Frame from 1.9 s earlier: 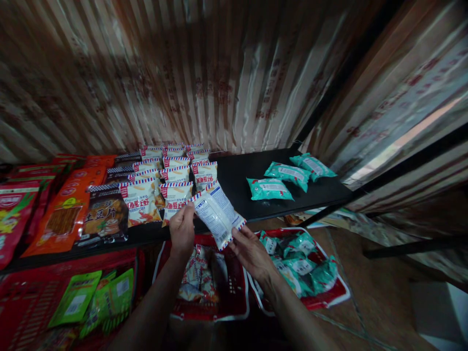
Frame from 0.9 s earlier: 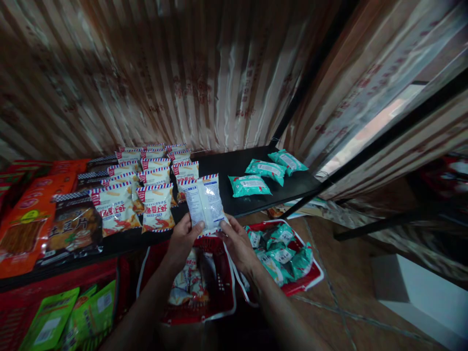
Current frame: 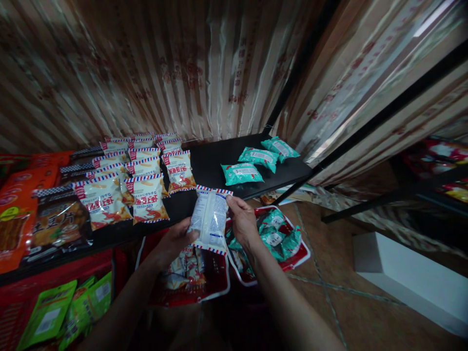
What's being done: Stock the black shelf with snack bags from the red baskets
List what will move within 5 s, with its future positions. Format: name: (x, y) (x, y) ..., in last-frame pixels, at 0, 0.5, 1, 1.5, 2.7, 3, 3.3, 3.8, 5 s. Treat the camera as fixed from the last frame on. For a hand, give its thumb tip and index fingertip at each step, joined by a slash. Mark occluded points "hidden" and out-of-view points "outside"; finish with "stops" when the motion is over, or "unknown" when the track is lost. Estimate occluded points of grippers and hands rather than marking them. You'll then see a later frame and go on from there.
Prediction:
white shrimp snack bag with striped edges: (211, 219) (201, 204) (198, 199) (200, 199) (207, 200) (207, 199) (205, 199) (209, 199) (183, 177)
left hand: (199, 233)/(206, 221) (195, 220)/(198, 208) (196, 216)/(197, 205) (199, 218)/(200, 206) (192, 213)/(202, 205) (195, 218)/(202, 206) (199, 221)/(205, 206) (194, 216)/(197, 205) (184, 207)/(178, 188)
right hand: (227, 197)/(226, 199) (219, 207)/(212, 204) (215, 212)/(211, 206) (218, 213)/(219, 193) (219, 217)/(216, 195) (217, 220)/(214, 196) (213, 219)/(210, 200) (222, 211)/(213, 197) (195, 186)/(200, 174)

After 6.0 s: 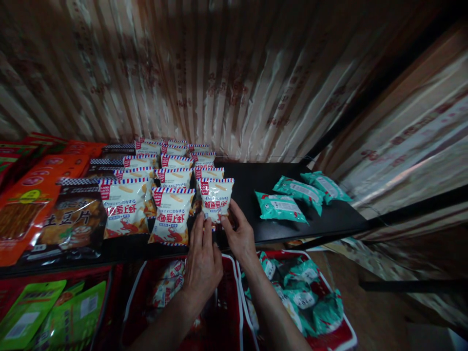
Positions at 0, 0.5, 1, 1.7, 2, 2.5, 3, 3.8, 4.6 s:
left hand: (211, 244)/(212, 217) (212, 244)/(211, 217) (213, 245)/(211, 218) (213, 246)/(210, 217) (214, 248)/(212, 220) (212, 276)/(227, 265) (206, 300)/(221, 286) outside outside/(255, 343)
right hand: (223, 217)/(230, 199) (222, 216)/(229, 198) (222, 217)/(228, 198) (224, 218)/(228, 201) (230, 219)/(233, 203) (240, 226)/(238, 210) (229, 286)/(224, 264) outside/(281, 334) (299, 305)/(285, 287)

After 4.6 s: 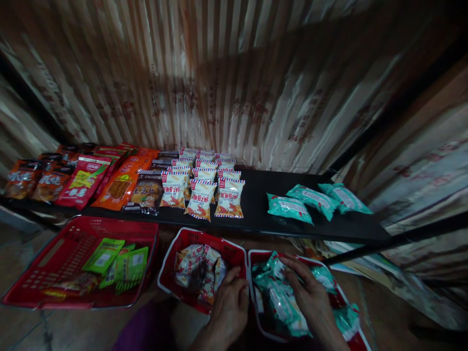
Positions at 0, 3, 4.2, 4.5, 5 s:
white shrimp snack bag with striped edges: hidden (224, 263) (243, 255) (239, 244) (236, 237)
left hand: (242, 292)/(251, 287) (214, 251)/(217, 256) unknown
right hand: (286, 268)/(280, 260) (231, 254)/(230, 259) (256, 247)/(248, 235) (252, 257)/(245, 237) (243, 260)/(242, 259)

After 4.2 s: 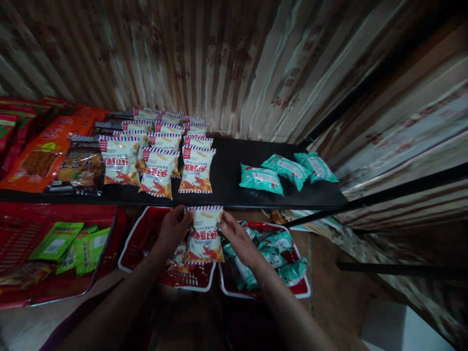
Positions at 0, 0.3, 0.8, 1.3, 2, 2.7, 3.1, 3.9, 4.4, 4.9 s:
white shrimp snack bag with striped edges: (205, 234) (200, 223) (196, 216) (192, 226) (186, 234) (195, 227) (201, 225) (251, 193) (246, 197) (243, 194)
right hand: (219, 225)/(214, 211) (212, 238)/(210, 213) (202, 241)/(204, 237) (200, 254)/(199, 247) (197, 260)/(192, 249) (217, 231)/(220, 237) (226, 230)/(232, 242) (269, 210)/(259, 211) (262, 212)/(253, 214) (249, 222)/(243, 215)

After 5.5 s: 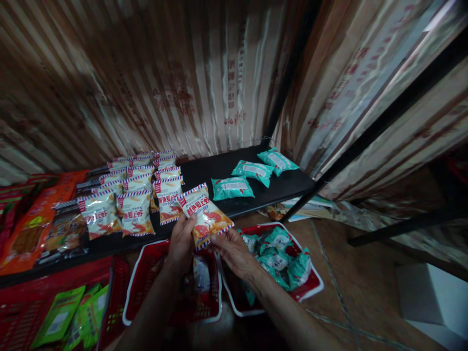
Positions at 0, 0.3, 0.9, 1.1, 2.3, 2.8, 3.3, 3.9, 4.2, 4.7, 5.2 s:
white shrimp snack bag with striped edges: (204, 215) (200, 213) (195, 215) (195, 214) (206, 212) (224, 238) (223, 233) (197, 213) (198, 206) (197, 221) (199, 238)
left hand: (199, 213)/(199, 215) (193, 212)/(195, 207) (192, 215)/(192, 213) (192, 216)/(193, 215) (208, 229)/(208, 216) (215, 249)/(215, 236) (212, 249)/(215, 255) (190, 233)/(194, 232) (193, 229)/(196, 226) (181, 215)/(184, 207) (184, 220)/(185, 223)
right hand: (211, 236)/(210, 231) (209, 236)/(208, 232) (218, 223)/(217, 226) (221, 222)/(220, 227) (216, 245)/(209, 241) (234, 212)/(232, 211) (232, 208)/(235, 208) (214, 225)/(210, 210) (213, 225)/(211, 211) (218, 228)/(213, 217) (222, 233)/(221, 225)

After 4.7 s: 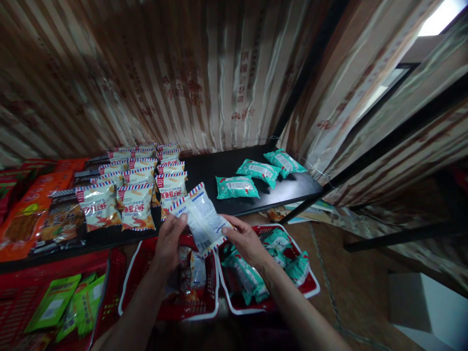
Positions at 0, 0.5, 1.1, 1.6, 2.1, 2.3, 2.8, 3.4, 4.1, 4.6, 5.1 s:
white shrimp snack bag with striped edges: (202, 220) (203, 238) (208, 234) (210, 247) (216, 229) (220, 223) (217, 223) (214, 223) (217, 226) (216, 224) (210, 223)
left hand: (185, 213)/(187, 205) (189, 219)/(189, 221) (188, 213)/(187, 216) (191, 219)/(192, 223) (189, 214)/(197, 215) (196, 220)/(204, 218) (212, 227)/(215, 214) (219, 231)/(215, 219) (208, 228)/(212, 218) (211, 228)/(208, 217) (201, 233)/(198, 213)
right hand: (223, 230)/(218, 217) (227, 234)/(226, 226) (234, 225)/(232, 226) (237, 234)/(238, 239) (243, 229)/(244, 235) (242, 229)/(243, 232) (235, 229)/(239, 237) (228, 243)/(231, 218) (215, 250)/(227, 211) (216, 244)/(223, 211) (214, 230)/(218, 210)

